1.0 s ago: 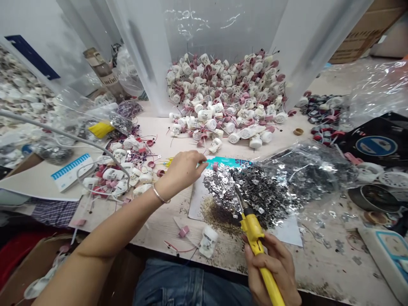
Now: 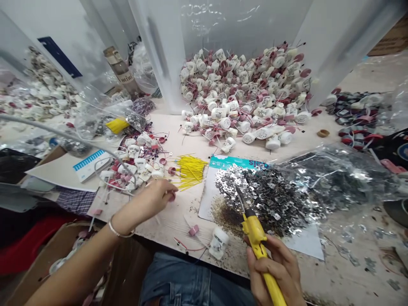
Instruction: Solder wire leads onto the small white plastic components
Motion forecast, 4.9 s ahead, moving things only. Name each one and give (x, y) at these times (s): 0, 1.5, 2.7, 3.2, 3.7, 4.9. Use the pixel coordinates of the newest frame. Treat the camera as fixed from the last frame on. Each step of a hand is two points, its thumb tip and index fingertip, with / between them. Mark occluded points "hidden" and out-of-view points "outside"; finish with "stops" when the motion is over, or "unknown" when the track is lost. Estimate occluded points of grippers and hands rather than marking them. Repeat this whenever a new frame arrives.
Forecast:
yellow soldering iron: (256, 236) (235, 228) hidden hidden hidden (270, 248)
white plastic component with wires and pink cap: (219, 243) (224, 244) (230, 229) (231, 229) (232, 230) (231, 240)
small pink cap: (171, 196) (165, 190) stops
left hand: (168, 191)/(175, 195) (221, 238)/(224, 237) (223, 235)/(224, 242) (224, 235)/(224, 242) (228, 242)/(225, 230) (226, 216)/(227, 220)
right hand: (248, 252)/(253, 270) (219, 249)/(233, 258) unknown

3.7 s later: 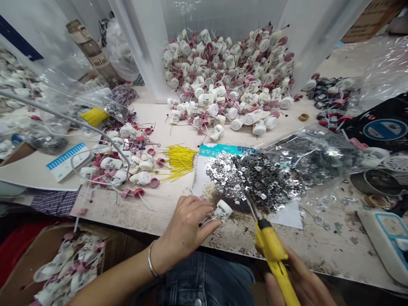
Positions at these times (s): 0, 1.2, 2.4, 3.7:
yellow soldering iron: hidden (257, 224) (252, 234) (246, 206)
white plastic component with wires and pink cap: (222, 212) (221, 222) stops
left hand: (219, 224)/(216, 213) (216, 201)/(218, 205) (217, 193)/(216, 199) (185, 168)/(186, 170)

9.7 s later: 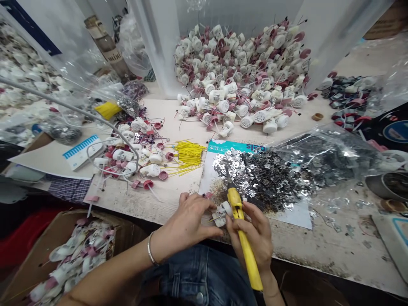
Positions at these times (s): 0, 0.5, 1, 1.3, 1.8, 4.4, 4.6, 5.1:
yellow soldering iron: (238, 211) (267, 208) (262, 208) (265, 213) (250, 203) (271, 233) (249, 205) (257, 225)
white plastic component with wires and pink cap: (222, 213) (93, 224) hidden hidden hidden hidden hidden hidden
white plastic component with wires and pink cap: (226, 128) (226, 128) (226, 128) (228, 127) (213, 187) (232, 204) (232, 204) (226, 208)
left hand: (221, 232)/(219, 212) (94, 225)/(84, 227) (217, 155)/(215, 159) (230, 134)/(223, 128) (207, 192)/(210, 181) (225, 219)/(223, 206) (221, 216)/(221, 210) (217, 193)/(217, 199)
right hand: (230, 219)/(232, 227) (255, 219)/(262, 233) (252, 221)/(256, 235) (253, 227)/(257, 240) (235, 219)/(246, 230) (260, 248)/(261, 242) (242, 219)/(242, 225) (257, 243)/(264, 237)

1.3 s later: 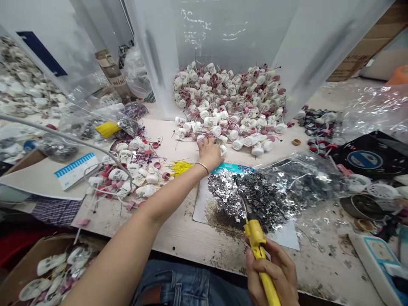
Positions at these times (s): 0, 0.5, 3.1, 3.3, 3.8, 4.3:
yellow soldering iron: (256, 238) (243, 228) (263, 259) (242, 229) (250, 250) (243, 255)
white plastic component with wires and pink cap: (221, 150) (209, 213) (226, 231) (226, 231) (221, 235) (220, 236)
left hand: (223, 157)/(217, 150) (203, 216)/(206, 205) (220, 244)/(218, 229) (216, 241)/(216, 234) (212, 216)/(212, 221) (214, 213)/(211, 218)
right hand: (247, 252)/(250, 267) (230, 245)/(240, 257) (254, 276)/(254, 270) (236, 244)/(236, 250) (251, 270)/(256, 263) (255, 282)/(250, 262)

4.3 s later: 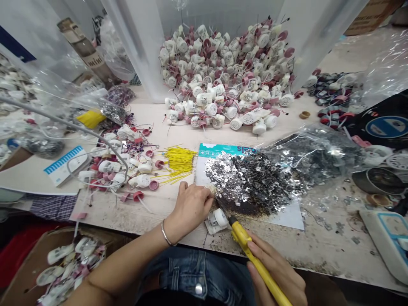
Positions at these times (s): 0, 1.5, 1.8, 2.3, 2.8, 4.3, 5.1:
yellow soldering iron: (242, 238) (257, 239) (226, 218) (277, 221) (263, 206) (243, 238) (234, 230)
left hand: (211, 198)/(208, 203) (213, 200)/(212, 208) (209, 202)/(207, 208) (185, 172)/(185, 175) (185, 174)/(185, 174) (203, 196)/(204, 200) (202, 196)/(203, 201)
right hand: (254, 263)/(249, 245) (260, 262)/(262, 252) (224, 232)/(223, 237) (263, 229)/(265, 240) (257, 219)/(252, 215) (253, 260)/(251, 245) (248, 254)/(240, 238)

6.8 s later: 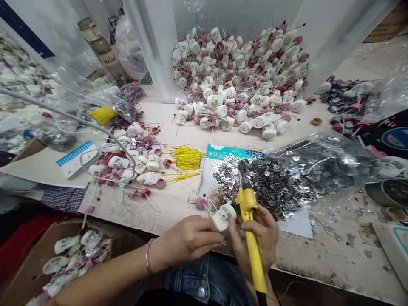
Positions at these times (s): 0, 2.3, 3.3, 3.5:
yellow soldering iron: (247, 206) hidden (230, 196) (223, 195)
left hand: (219, 240)/(222, 241) (209, 221)/(212, 229) unknown

